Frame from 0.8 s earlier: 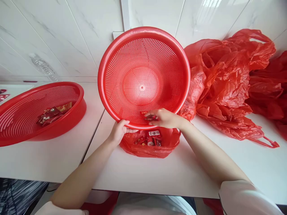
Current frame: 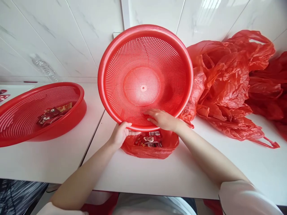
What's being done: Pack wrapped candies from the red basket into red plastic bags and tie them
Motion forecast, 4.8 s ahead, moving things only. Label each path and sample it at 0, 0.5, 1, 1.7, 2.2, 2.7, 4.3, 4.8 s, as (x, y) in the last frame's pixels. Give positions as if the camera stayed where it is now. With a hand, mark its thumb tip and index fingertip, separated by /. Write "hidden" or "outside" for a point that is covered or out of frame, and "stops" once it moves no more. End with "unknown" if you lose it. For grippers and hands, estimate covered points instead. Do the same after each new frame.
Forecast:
red perforated plastic basket: (145, 78) (144, 76) (135, 75) (159, 47) (110, 50) outside (35, 97) (35, 97)
red perforated plastic basket: (40, 113) (40, 113) (40, 113) (31, 112) (106, 104) (124, 93) (130, 87) (130, 87)
red plastic bag: (150, 145) (150, 145) (150, 145) (150, 145) (150, 145) (150, 145) (150, 145) (152, 139)
small red wrapped candy: (147, 115) (152, 128) hidden hidden hidden hidden hidden hidden
left hand: (133, 122)/(137, 119) (130, 121)/(134, 116) (122, 115)/(129, 112) (89, 112)/(75, 108) (110, 111)/(102, 106) (116, 102)/(122, 107) (175, 158)/(177, 145) (122, 125)/(119, 130)
right hand: (149, 119)/(143, 115) (148, 118)/(142, 119) (153, 116)/(149, 118) (183, 88)/(174, 86) (159, 95)/(150, 90) (74, 132)/(71, 134) outside (181, 119)/(176, 116)

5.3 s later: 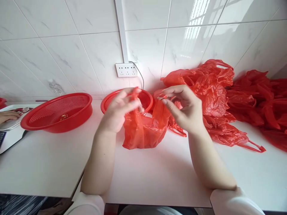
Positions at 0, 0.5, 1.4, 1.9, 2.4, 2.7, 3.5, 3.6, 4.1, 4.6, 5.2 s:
red plastic bag: (144, 128) (143, 127) (149, 130) (147, 126) (154, 127) (156, 133) (256, 126) (262, 128) stops
red plastic bag: hidden hidden hidden hidden hidden (211, 97) (211, 97) (211, 97) (212, 84) (171, 115) (147, 117)
left hand: (140, 101)/(141, 92) (150, 101)/(156, 113) (144, 107)/(148, 107) (132, 120)/(132, 118) (131, 119)/(130, 117) (131, 117)/(128, 117) (128, 117)/(125, 117) (128, 117)/(126, 117) (132, 115)/(131, 115) (143, 109)/(144, 102) (146, 110)/(137, 119)
right hand: (165, 100)/(164, 96) (158, 106)/(152, 105) (154, 105)/(150, 104) (172, 108)/(172, 106) (158, 124)/(154, 112) (161, 133)/(154, 133) (251, 117)/(252, 113) (228, 112)/(230, 109) (218, 89)/(224, 94) (188, 98)/(181, 96) (149, 135)/(146, 132)

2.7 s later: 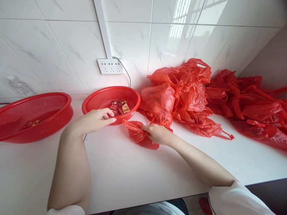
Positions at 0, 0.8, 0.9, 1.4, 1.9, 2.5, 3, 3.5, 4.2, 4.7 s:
red plastic bag: (143, 135) (228, 120) (232, 122) stops
red plastic bag: (194, 96) (194, 96) (194, 96) (193, 83) (156, 115) (132, 119) (133, 137) (143, 136) (132, 144) (128, 154)
left hand: (116, 119)/(113, 120) (112, 119)/(110, 120) (113, 119)/(111, 120) (117, 118)/(116, 117) (127, 111)/(128, 103) (131, 112)/(120, 123) (113, 132)/(113, 116) (127, 136)/(127, 138) (119, 153)/(123, 132) (99, 118)/(100, 130)
right hand: (149, 133)/(142, 133) (224, 112)/(224, 108) (207, 109)/(208, 106) (198, 88)/(203, 92) (172, 98)/(166, 95) (135, 138)/(132, 135) (152, 130)/(152, 128) (158, 130)/(165, 131) (149, 142)/(144, 136) (149, 147)/(146, 143)

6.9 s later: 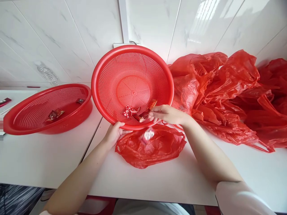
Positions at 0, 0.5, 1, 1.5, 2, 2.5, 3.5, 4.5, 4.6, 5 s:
red perforated plastic basket: (132, 88) (134, 87) (132, 84) (142, 85) (136, 85) (130, 89) (135, 85) (133, 81) (133, 81) (142, 82)
dark red candy packet with white emblem: (148, 136) (144, 150) (144, 150) (144, 150) (144, 150) (144, 150) (144, 150) hidden hidden hidden
slim dark red wrapped candy: (143, 117) (141, 119) (145, 130) (148, 142) (148, 142) (148, 142) hidden hidden hidden hidden
maroon candy packet with small flowers: hidden hidden (145, 114) (149, 123) (149, 126) (151, 116) (150, 140) stops
long gold candy packet: (153, 105) (153, 105) (153, 105) (153, 105) (153, 105) (153, 105) (147, 111) (148, 148) stops
small red wrapped candy: hidden hidden hidden hidden hidden hidden hidden (147, 136) (145, 148) (145, 148)
red candy packet with black lettering: hidden hidden hidden hidden hidden hidden hidden (133, 111) (133, 111) (139, 114)
right hand: (150, 115)/(150, 120) (148, 122)/(145, 121) (152, 127)/(147, 127) (150, 120)/(140, 112) (148, 119)/(145, 122) (152, 124)/(144, 116) (153, 117)/(152, 118) (154, 135)/(147, 135) (147, 128)/(142, 125) (144, 115)/(142, 115)

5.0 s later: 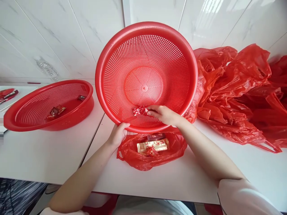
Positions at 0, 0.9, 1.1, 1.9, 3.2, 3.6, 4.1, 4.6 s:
red perforated plastic basket: (51, 106) (51, 106) (51, 106) (51, 106) (52, 104) (112, 95) (130, 94) (130, 94)
red perforated plastic basket: (146, 78) (150, 82) (141, 81) (150, 79) (161, 29) (151, 34) hidden (35, 127)
red candy packet with black lettering: (142, 111) (159, 152) stops
red polka-dot candy packet: (137, 112) (145, 116) (156, 111) (171, 144) stops
small red wrapped candy: hidden hidden (139, 111) (148, 118) hidden hidden hidden hidden
left hand: (131, 124)/(136, 118) (132, 124)/(138, 120) (129, 121)/(132, 117) (134, 125)/(139, 121) (92, 113)/(76, 108) (115, 114)/(105, 107) unknown
right hand: (148, 113)/(145, 113) (150, 121)/(143, 113) (159, 117)/(151, 110) (148, 120)/(141, 120) (177, 89)/(184, 80) (175, 91)/(181, 81) (98, 149)/(99, 134) (77, 129)/(82, 122)

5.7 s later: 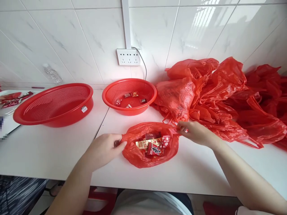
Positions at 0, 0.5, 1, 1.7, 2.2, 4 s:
red plastic bag: (151, 145) (148, 104) (149, 122) (150, 124) (148, 115) (151, 123)
left hand: (126, 142)/(117, 151) (121, 80)/(113, 59) (142, 98)/(144, 91) (149, 97)/(152, 107) (145, 107)/(149, 109) unknown
right hand: (178, 130)/(179, 132) (188, 80)/(188, 62) (181, 82)/(174, 87) (158, 97)/(155, 99) (156, 99)/(150, 95) (171, 100)/(171, 100)

